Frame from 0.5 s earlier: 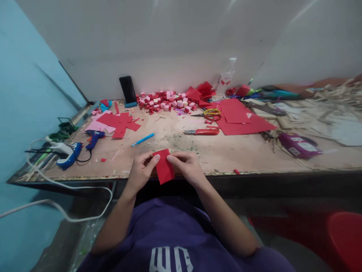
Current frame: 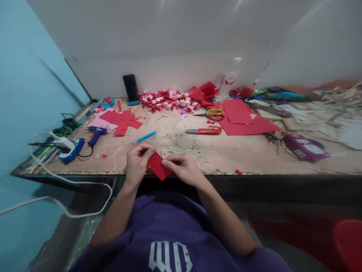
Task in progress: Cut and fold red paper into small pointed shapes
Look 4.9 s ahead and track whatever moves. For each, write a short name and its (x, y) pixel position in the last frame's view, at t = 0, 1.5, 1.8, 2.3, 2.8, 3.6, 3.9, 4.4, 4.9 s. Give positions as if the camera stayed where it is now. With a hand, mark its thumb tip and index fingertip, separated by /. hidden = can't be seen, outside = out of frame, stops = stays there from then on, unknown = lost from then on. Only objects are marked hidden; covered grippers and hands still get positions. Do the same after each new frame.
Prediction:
small creased red paper: (159, 166) (161, 148) (163, 148) (167, 151) (166, 155) (161, 157) (164, 159) stops
left hand: (155, 147)/(154, 152) (162, 152)/(159, 153) (153, 147)/(150, 145) (159, 151)/(159, 148) (150, 143)/(152, 141) (159, 150)/(154, 138) (162, 153)/(158, 140) (160, 149)/(159, 156) (159, 150)/(159, 157)
right hand: (161, 162)/(160, 169) (160, 166)/(158, 142) (168, 153)/(166, 142) (168, 152)/(167, 148) (172, 156)/(168, 148) (168, 152)/(167, 144) (163, 154)/(162, 155) stops

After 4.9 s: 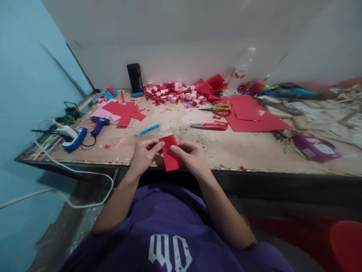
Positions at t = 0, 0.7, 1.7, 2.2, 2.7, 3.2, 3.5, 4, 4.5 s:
small creased red paper: (170, 153) (172, 158) (172, 144) (171, 143) (166, 141) (163, 139) (163, 138) (165, 140) (170, 144)
left hand: (165, 142)/(163, 150) (169, 146)/(166, 154) (169, 132)/(164, 140) (169, 138)/(165, 148) (165, 136)/(161, 148) (161, 134)/(157, 146) (162, 134)/(158, 145) (163, 135)/(157, 148) (168, 140)/(164, 149)
right hand: (169, 146)/(168, 149) (175, 142)/(172, 147) (176, 143)/(171, 146) (174, 143)/(171, 151) (170, 147)/(172, 156) (168, 148)/(166, 156) (168, 147)/(167, 155) (169, 146)/(168, 156) (170, 145)/(168, 151)

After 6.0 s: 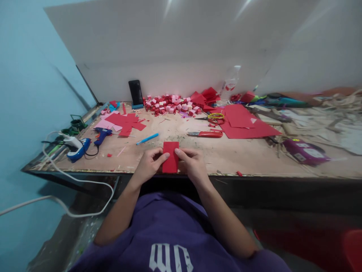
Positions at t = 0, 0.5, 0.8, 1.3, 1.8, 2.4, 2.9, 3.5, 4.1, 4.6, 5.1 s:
small creased red paper: (170, 157) (166, 152) (165, 153) (168, 151) (169, 146) (158, 146) (158, 145) (164, 152) stops
left hand: (169, 153)/(165, 161) (165, 149)/(161, 158) (168, 151)/(164, 156) (163, 147)/(158, 152) (165, 148)/(162, 146) (159, 143)/(157, 142) (157, 142)/(155, 142) (166, 152)/(163, 154) (168, 155)/(164, 156) (166, 154)/(163, 153) (167, 154)/(164, 153)
right hand: (174, 149)/(171, 153) (173, 148)/(178, 148) (168, 152)/(169, 149) (169, 155)/(167, 143) (176, 147)/(173, 144) (174, 151)/(169, 144) (167, 162)/(165, 142) (166, 158)/(168, 155) (165, 159)/(168, 156) (166, 158)/(169, 160) (168, 153)/(173, 162)

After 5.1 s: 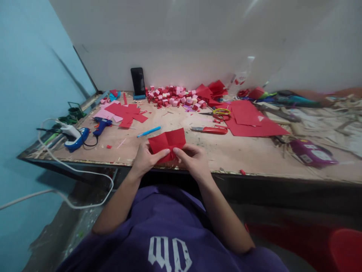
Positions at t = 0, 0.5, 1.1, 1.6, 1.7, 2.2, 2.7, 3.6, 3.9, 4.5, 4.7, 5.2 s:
small creased red paper: (168, 147) (167, 146) (167, 148) (162, 143) (162, 144) (159, 142) (164, 147) (170, 153) stops
left hand: (170, 149)/(167, 147) (171, 148)/(168, 146) (171, 150)/(168, 145) (167, 145)/(160, 148) (167, 145)/(160, 148) (165, 142)/(158, 143) (168, 147)/(164, 147) (174, 154)/(172, 149) (175, 157)/(174, 151) (175, 157)/(173, 152) stops
right hand: (172, 148)/(176, 157) (171, 148)/(176, 158) (177, 144)/(177, 153) (168, 151)/(170, 156) (169, 149)/(170, 156) (167, 151)/(168, 160) (171, 148)/(172, 158) (189, 138)/(180, 145) (187, 139)/(182, 148) (190, 137)/(179, 144) (180, 143)/(178, 139) (186, 140)/(176, 142)

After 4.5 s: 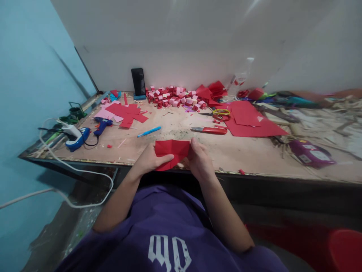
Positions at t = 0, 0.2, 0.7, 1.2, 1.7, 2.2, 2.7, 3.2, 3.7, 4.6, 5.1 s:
small creased red paper: (172, 153) (171, 153) (170, 152) (168, 152) (168, 149) (166, 150) stops
left hand: (175, 156)/(173, 152) (175, 156)/(174, 151) (173, 155)/(171, 151) (172, 153)/(170, 150) (173, 150)/(170, 148) (170, 151)/(169, 147) (173, 150)/(169, 149) (168, 144)/(165, 141) (170, 146)/(166, 142) (172, 150)/(168, 147) (172, 150)/(168, 146)
right hand: (190, 137)/(179, 144) (180, 143)/(177, 138) (186, 140)/(176, 142) (174, 147)/(174, 145) (186, 137)/(177, 142) (176, 143)/(174, 146) stops

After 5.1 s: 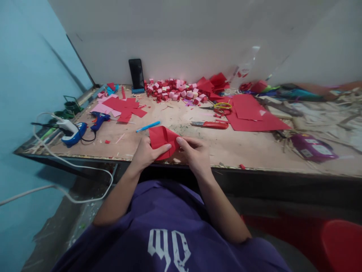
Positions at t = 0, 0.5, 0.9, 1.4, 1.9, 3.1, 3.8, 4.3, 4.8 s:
small creased red paper: (164, 142) (162, 143) (163, 144) (164, 142) (165, 141) (165, 142) (168, 144) (170, 146) (164, 141)
left hand: (171, 145)/(168, 141) (170, 140)/(166, 141) (171, 141)/(166, 142) (169, 141)/(165, 141) (171, 144)/(165, 146) (171, 143)/(166, 144) (173, 148)/(168, 147) (175, 152)/(170, 153) (170, 143)/(165, 143)

